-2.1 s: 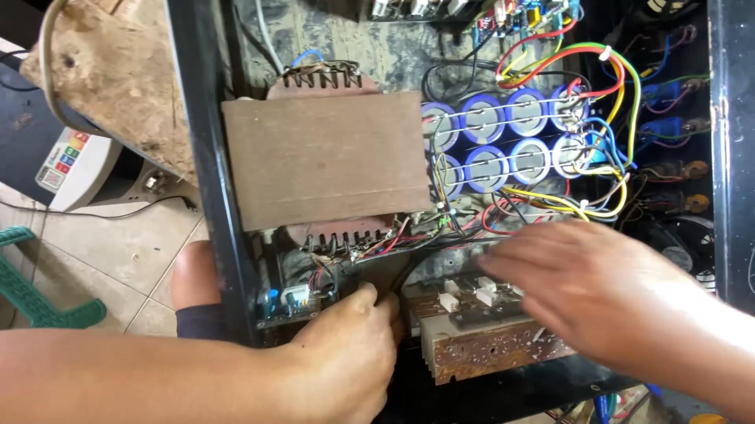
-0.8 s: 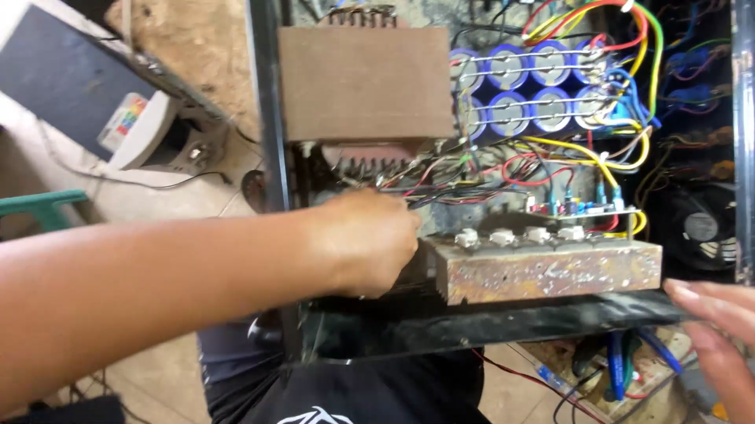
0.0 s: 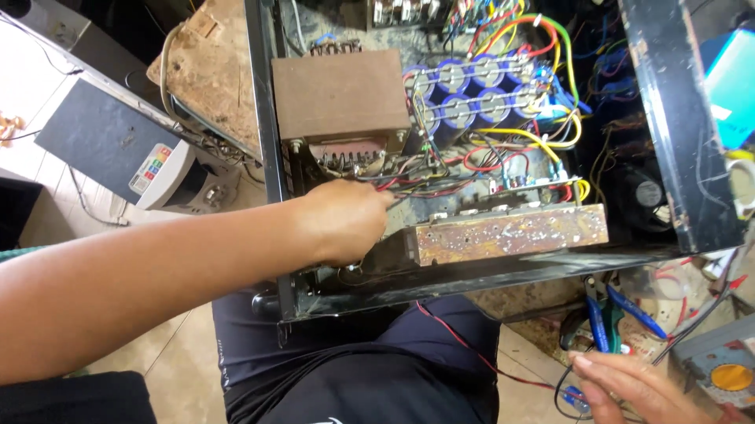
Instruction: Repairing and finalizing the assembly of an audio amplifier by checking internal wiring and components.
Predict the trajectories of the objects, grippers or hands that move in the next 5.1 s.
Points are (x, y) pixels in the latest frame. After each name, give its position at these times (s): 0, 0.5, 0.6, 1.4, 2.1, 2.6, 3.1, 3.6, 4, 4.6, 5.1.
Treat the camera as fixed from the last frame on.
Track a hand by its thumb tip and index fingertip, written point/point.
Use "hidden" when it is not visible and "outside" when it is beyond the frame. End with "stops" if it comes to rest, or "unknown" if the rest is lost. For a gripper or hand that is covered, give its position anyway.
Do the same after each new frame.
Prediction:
left hand: (354, 222)/(372, 221) (263, 193)/(284, 172) (154, 208)/(147, 186) (266, 222)/(254, 211) (199, 216)/(193, 194) (413, 188)/(412, 183) (387, 181)/(376, 185) (350, 224)/(368, 223) (362, 226)/(380, 209) (394, 217)/(406, 202) (400, 220)/(404, 212)
right hand: (585, 393)/(574, 350) (497, 399)/(487, 375) (482, 393)/(477, 374) (473, 361)/(480, 372) (453, 363)/(464, 370) (627, 419)/(630, 411) (611, 402)/(617, 397) (581, 392)/(566, 401) outside (659, 157)/(638, 145) (532, 194)/(530, 196)

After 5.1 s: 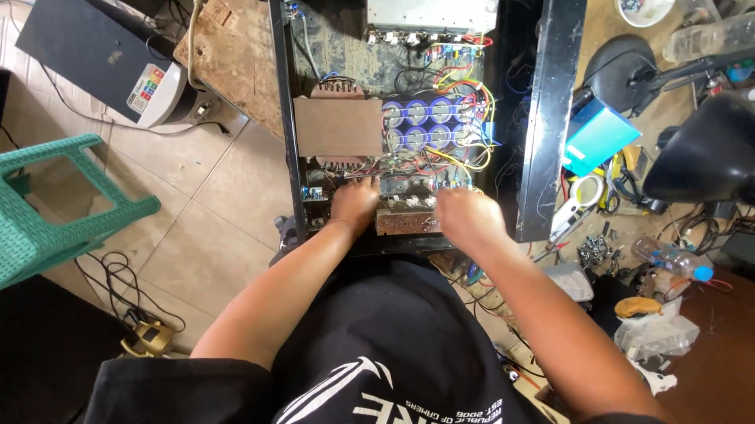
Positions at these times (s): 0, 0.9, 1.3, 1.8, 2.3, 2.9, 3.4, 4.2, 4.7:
left hand: (369, 192)/(373, 185) (367, 193)/(382, 184) (380, 194)/(386, 185) (383, 190)/(384, 185) (388, 186)/(389, 183) (393, 184)/(390, 176) stops
right hand: (447, 207)/(447, 206) (421, 193)/(417, 191) (426, 188)/(425, 185) (402, 191)/(397, 196) (392, 190)/(392, 185) (392, 188)/(393, 183) stops

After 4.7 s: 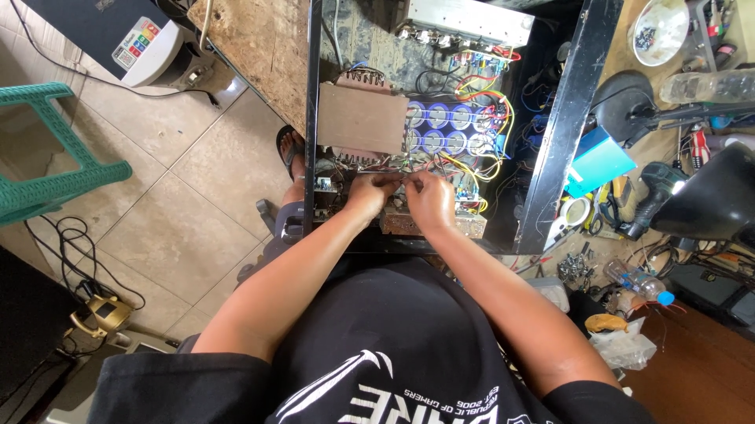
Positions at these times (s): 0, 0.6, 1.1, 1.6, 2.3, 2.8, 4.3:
left hand: (399, 187)/(402, 177) (397, 190)/(401, 181) (399, 187)/(402, 179) (402, 187)/(400, 179) (396, 187)/(391, 185) (364, 182)/(356, 176) (375, 200)/(381, 192)
right hand: (406, 184)/(405, 183) (406, 187)/(404, 184) (405, 186)/(404, 184) (404, 184)/(404, 185) (411, 184)/(413, 189) (386, 185)/(390, 191) (496, 314)/(502, 314)

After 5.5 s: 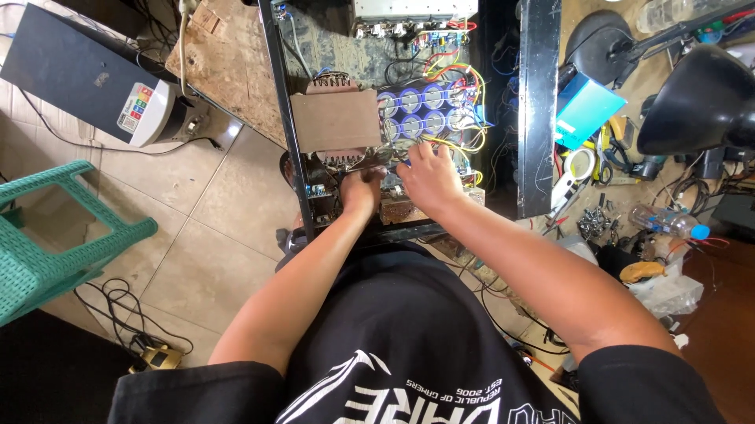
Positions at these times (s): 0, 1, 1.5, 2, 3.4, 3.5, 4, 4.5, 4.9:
blue-handled wire cutters: (403, 164) (406, 175) (481, 279) (478, 260) stops
left hand: (385, 178)/(384, 182) (380, 182)/(380, 185) (225, 297)/(184, 290) (356, 228)/(357, 222) (350, 213)/(339, 210) (351, 214)/(338, 210) (356, 214)/(346, 203) (353, 220)/(345, 208) (356, 226)/(341, 216)
right hand: (405, 182)/(406, 171) (410, 181)/(420, 173) (480, 289)/(488, 285) (472, 276)/(485, 268) (423, 301)/(437, 289) (421, 300)/(435, 287) (425, 294)/(439, 279) (434, 208)/(435, 196) (393, 182)/(399, 179)

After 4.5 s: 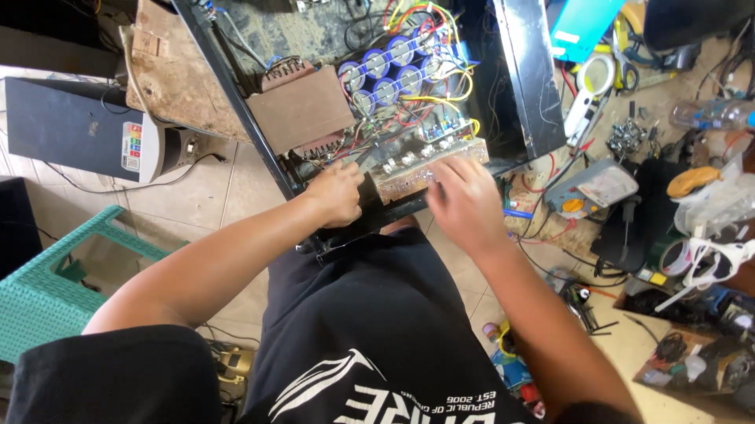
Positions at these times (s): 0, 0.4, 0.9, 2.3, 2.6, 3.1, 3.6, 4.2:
left hand: (356, 210)/(346, 199) (360, 215)/(344, 208) (374, 215)/(343, 186) (319, 259)/(318, 248) (320, 254)/(318, 245) (386, 215)/(369, 210) (415, 219)/(376, 216) (478, 133)/(482, 123)
right hand: (428, 182)/(426, 169) (385, 161)/(392, 154) (373, 159)/(388, 151) (350, 201)/(345, 191) (351, 203)/(353, 197) (452, 136)/(433, 132) (504, 172)/(491, 159) (504, 268)/(502, 256)

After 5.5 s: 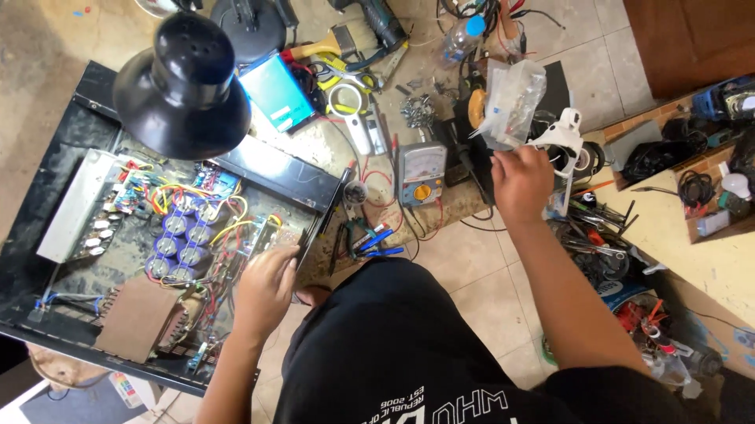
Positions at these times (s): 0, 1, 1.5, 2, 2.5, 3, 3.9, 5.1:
thin white cable tie: hidden hidden (300, 261) (316, 265) (322, 353) (324, 347) (314, 210) (316, 200)
left hand: (293, 262)/(299, 250) (317, 267)/(321, 251) (309, 269)/(310, 261) (282, 211)/(290, 205) (318, 196)/(315, 204) (299, 196)/(308, 200) (312, 193)/(317, 186) (311, 207)/(319, 200)
right hand: (495, 159)/(497, 156) (439, 182)/(436, 180) (309, 280)/(318, 263) (322, 290)/(328, 277) (319, 382)/(323, 373) (323, 377)/(324, 367) (327, 220)/(325, 216) (318, 210)/(321, 203)

